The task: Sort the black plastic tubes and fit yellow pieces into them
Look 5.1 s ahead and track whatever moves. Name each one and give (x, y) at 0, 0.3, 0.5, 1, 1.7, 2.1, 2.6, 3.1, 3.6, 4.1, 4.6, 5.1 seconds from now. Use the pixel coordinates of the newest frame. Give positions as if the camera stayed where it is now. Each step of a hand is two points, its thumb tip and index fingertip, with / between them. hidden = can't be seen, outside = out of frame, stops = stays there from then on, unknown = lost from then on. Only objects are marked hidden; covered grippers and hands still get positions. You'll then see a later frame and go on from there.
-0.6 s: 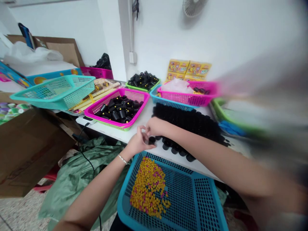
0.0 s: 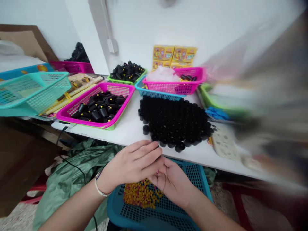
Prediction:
black plastic tube: (148, 152) (156, 165) (157, 170) (143, 161) (135, 136) (134, 136) (133, 135) (114, 135) hidden hidden hidden hidden
black plastic tube: (146, 130) (146, 130) (146, 130) (146, 130) (146, 130) (146, 130) (146, 130) (146, 130) (146, 130) (143, 133) (139, 135) (139, 135)
left hand: (153, 161)/(162, 160) (159, 165)/(162, 161) (164, 170)/(164, 169) (155, 159)/(147, 158) (145, 143)/(139, 136) (145, 142)/(139, 136) (141, 139)/(138, 136) (111, 129)/(115, 128) (116, 94)/(100, 76) (147, 136)/(148, 130) (142, 139)/(140, 131) (142, 140)/(140, 131)
right hand: (156, 156)/(156, 158) (172, 151)/(160, 150) (172, 154)/(159, 151) (162, 165)/(156, 162) (138, 134)/(140, 138) (136, 136)/(138, 139) (138, 139)/(131, 137) (156, 192)/(155, 197) (156, 196)/(152, 195) (155, 195)/(155, 198) (142, 134)/(139, 136) (142, 133)/(140, 137)

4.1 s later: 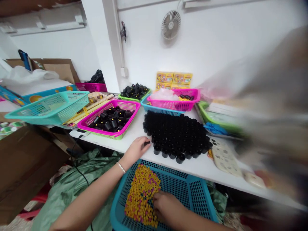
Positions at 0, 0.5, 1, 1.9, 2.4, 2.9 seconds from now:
black plastic tube: (146, 144) (143, 145) (143, 146) (144, 146) (143, 145) (141, 147)
small yellow piece: hidden hidden hidden (145, 145) (143, 144) (139, 147)
left hand: (149, 146)/(151, 141) (145, 149)/(144, 142) (145, 150)/(144, 142) (146, 150)/(140, 148) (146, 150)/(141, 147) (144, 151)/(141, 148)
right hand: (157, 211)/(156, 214) (145, 144)/(143, 146) (145, 144)/(144, 147) (144, 144)/(143, 143) (145, 145)/(145, 143) (138, 146)/(137, 145)

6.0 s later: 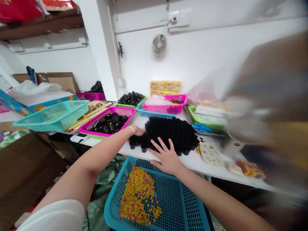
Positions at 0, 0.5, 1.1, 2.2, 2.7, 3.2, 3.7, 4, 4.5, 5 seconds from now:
black plastic tube: (133, 144) (131, 143) (129, 146) (127, 149) (124, 152) hidden hidden hidden hidden hidden
black plastic tube: hidden hidden hidden hidden (126, 140) (131, 140) (132, 146) stops
left hand: (146, 130)/(145, 128) (135, 142)/(135, 139) (131, 151)/(128, 139) (130, 153)/(126, 137) (129, 154)/(130, 150) (129, 135)/(133, 132) (133, 148)/(131, 141) (133, 149)/(131, 143) (133, 148)/(130, 145) (133, 149)/(131, 141)
right hand: (151, 161)/(148, 149) (143, 202)/(140, 192) (134, 161)/(131, 163) (121, 147)/(123, 145) (140, 198)/(140, 199) (150, 204)/(146, 208) (138, 164)/(133, 167) (132, 142)/(130, 144) (133, 144)/(131, 147) (136, 133)/(130, 131)

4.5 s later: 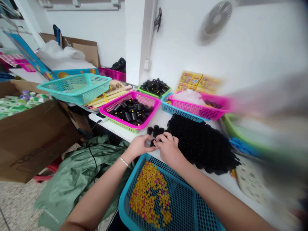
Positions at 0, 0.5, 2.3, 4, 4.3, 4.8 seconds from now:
black plastic tube: (150, 131) (150, 131) (150, 139) (150, 142) (150, 142) (145, 97)
small yellow piece: hidden hidden hidden hidden (151, 141) (146, 95)
left hand: (156, 148)/(152, 143) (156, 148)/(155, 138) (153, 141)/(150, 133) (151, 148)/(150, 141) (153, 146)/(148, 143) (148, 106)/(147, 92)
right hand: (157, 143)/(153, 145) (167, 133)/(159, 129) (157, 193)/(154, 197) (160, 132)/(155, 131) (166, 191)/(162, 196) (162, 212)/(156, 211)

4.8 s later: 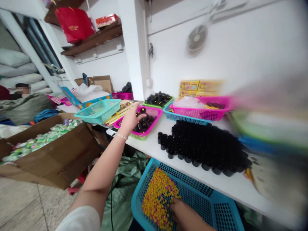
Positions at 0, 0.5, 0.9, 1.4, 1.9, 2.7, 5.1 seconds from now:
black plastic tube: (160, 140) (159, 141) (154, 146) (154, 148) (154, 149) (153, 148) hidden
left hand: (145, 118)/(143, 107) (158, 145)/(161, 138) (156, 150)/(157, 142) (156, 152)/(156, 142) (157, 152)/(152, 138) (156, 152)/(153, 138) (152, 119)/(153, 110)

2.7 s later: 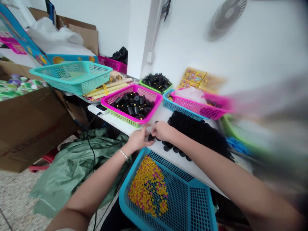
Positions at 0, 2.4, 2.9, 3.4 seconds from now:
black plastic tube: (159, 124) (159, 124) (158, 125) (155, 138)
left hand: (153, 142)/(151, 126) (162, 104)/(167, 93) (158, 127)/(161, 124) (156, 144)/(157, 130)

